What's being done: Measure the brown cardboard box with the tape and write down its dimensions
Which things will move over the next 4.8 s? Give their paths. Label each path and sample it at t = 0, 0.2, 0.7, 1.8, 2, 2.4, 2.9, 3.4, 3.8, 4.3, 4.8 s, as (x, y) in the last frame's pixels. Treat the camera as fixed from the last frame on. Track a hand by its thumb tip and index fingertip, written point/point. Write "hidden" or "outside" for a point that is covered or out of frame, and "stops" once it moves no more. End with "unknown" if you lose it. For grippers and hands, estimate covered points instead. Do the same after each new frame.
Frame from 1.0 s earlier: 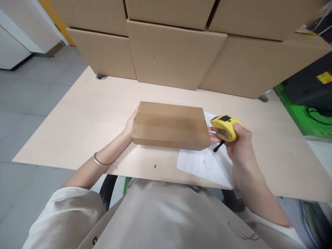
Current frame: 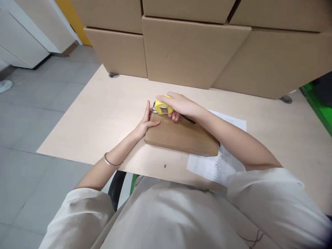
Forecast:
yellow tape measure: (163, 106) (200, 112) (231, 120) (230, 119) (202, 112) (182, 111) (191, 126) stops
black pen: (220, 133) (220, 133) (220, 133) (220, 133) (220, 133) (220, 133) (220, 133) (252, 120) (269, 134) stops
right hand: (152, 97)/(164, 104) (192, 102)/(199, 111) (229, 110)/(231, 119) (227, 107)/(226, 120) (198, 102)/(202, 110) (173, 117)/(177, 102) (218, 115)/(220, 116) (233, 123)/(239, 130) (231, 132)/(243, 134) (229, 134)/(242, 138) (230, 134)/(243, 138)

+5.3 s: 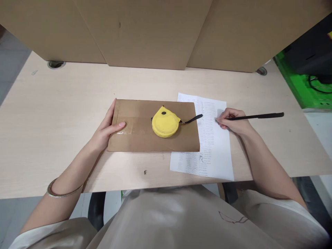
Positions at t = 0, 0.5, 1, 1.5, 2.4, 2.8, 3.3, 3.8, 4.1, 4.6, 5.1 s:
small brown cardboard box: (154, 126) (154, 126) (153, 126) (154, 126) (154, 125) (154, 126) (157, 126) (151, 125) (144, 123) (160, 127) hidden
yellow tape measure: (165, 122) (165, 122) (165, 122) (165, 122) (165, 122) (165, 122) (186, 114) (188, 88) (190, 69) (181, 41) (168, 60)
black pen: (250, 117) (250, 116) (250, 117) (250, 116) (208, 117) (206, 122) stops
left hand: (128, 120)/(119, 96) (128, 121)/(119, 97) (128, 120)/(120, 97) (128, 119)/(119, 97) (127, 121)/(118, 97) (127, 121)/(118, 98) (110, 106)/(117, 99) unknown
right hand: (211, 121)/(224, 122) (210, 121)/(224, 122) (210, 120)/(224, 122) (211, 121)/(226, 122) (203, 122)/(213, 135) (202, 114)/(209, 123) (174, 123)/(185, 114) unknown

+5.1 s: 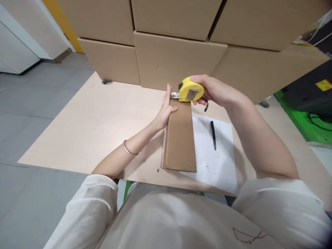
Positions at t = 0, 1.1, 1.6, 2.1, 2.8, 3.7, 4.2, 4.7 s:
small brown cardboard box: hidden (155, 131) (176, 140) (171, 145) (173, 143) (173, 143) (173, 141) (172, 130)
yellow tape measure: (191, 90) (214, 92) (216, 100) (163, 106) (207, 114) (176, 110) (182, 96) (219, 125)
right hand: (185, 74)/(187, 91) (224, 75)/(208, 92) (226, 85)/(210, 99) (157, 99)/(168, 105) (204, 105)/(207, 113) (169, 105)/(178, 115) (179, 88)/(182, 100) (219, 114)/(210, 121)

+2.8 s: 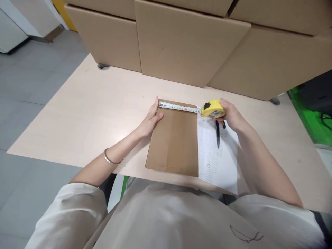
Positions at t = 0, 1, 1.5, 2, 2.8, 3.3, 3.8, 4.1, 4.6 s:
small brown cardboard box: (174, 138) (174, 139) (174, 137) (174, 125) (174, 133) stops
yellow tape measure: (213, 109) (181, 104) (188, 88) (229, 122) (147, 99) (209, 111) (221, 117) (221, 117) (217, 112)
left hand: (163, 113)/(159, 95) (163, 112)/(150, 96) (150, 170)/(144, 132) (140, 103)/(145, 100) (153, 119)/(152, 99) (151, 118)/(144, 96) (151, 118)/(143, 97) (151, 118)/(143, 97) (151, 118)/(141, 96)
right hand: (212, 99)/(214, 108) (173, 97)/(182, 109) (185, 78)/(187, 92) (231, 111)/(218, 118) (131, 92)/(147, 95) (207, 100)/(205, 112) (222, 108)/(219, 117) (222, 107)/(220, 118) (218, 100)/(217, 112)

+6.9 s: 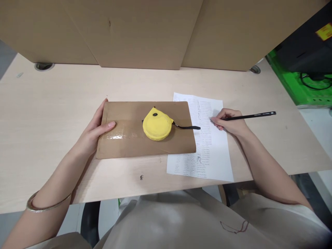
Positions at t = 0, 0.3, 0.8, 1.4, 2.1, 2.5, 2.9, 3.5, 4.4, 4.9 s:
yellow tape measure: (157, 124) (157, 124) (157, 124) (157, 124) (157, 124) (157, 124) (157, 124) (157, 124) (155, 124) (204, 108)
black pen: (244, 117) (245, 117) (245, 115) (247, 115) (247, 115) (248, 114) (249, 114) (203, 116) (199, 134) (199, 134)
left hand: (118, 119)/(106, 100) (119, 120)/(106, 100) (118, 120)/(107, 100) (118, 120)/(107, 99) (118, 120)/(107, 99) (117, 122)/(107, 100) (117, 121)/(107, 100) (118, 121)/(108, 99) (118, 121)/(110, 99) (104, 112)/(107, 106)
right hand: (206, 120)/(220, 123) (206, 120)/(220, 123) (207, 120)/(220, 123) (211, 120)/(222, 122) (209, 120)/(222, 122) (214, 121)/(222, 123) (214, 121)/(223, 123) (201, 121)/(209, 135) (147, 141)/(159, 123) (196, 108)/(194, 112)

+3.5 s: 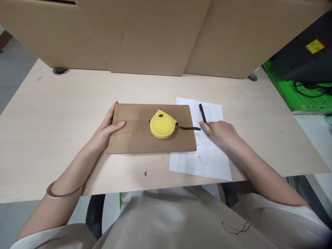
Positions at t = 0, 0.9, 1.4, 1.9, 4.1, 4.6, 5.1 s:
small brown cardboard box: (153, 129) (152, 128) (154, 129) (157, 124) (124, 136) (162, 137) (162, 136)
yellow tape measure: (162, 124) (161, 124) (204, 110) (186, 74) (190, 73) (166, 88) (150, 98)
black pen: (204, 118) (194, 153) stops
left hand: (127, 120)/(118, 101) (127, 120)/(119, 101) (114, 113)/(116, 107) (164, 192)/(134, 131) (112, 115)/(117, 101) (148, 115)/(151, 98) (143, 114)/(129, 93)
right hand: (202, 123)/(209, 136) (153, 139)/(163, 124) (197, 110)/(195, 114) (200, 55)/(176, 73) (198, 52)/(182, 71) unknown

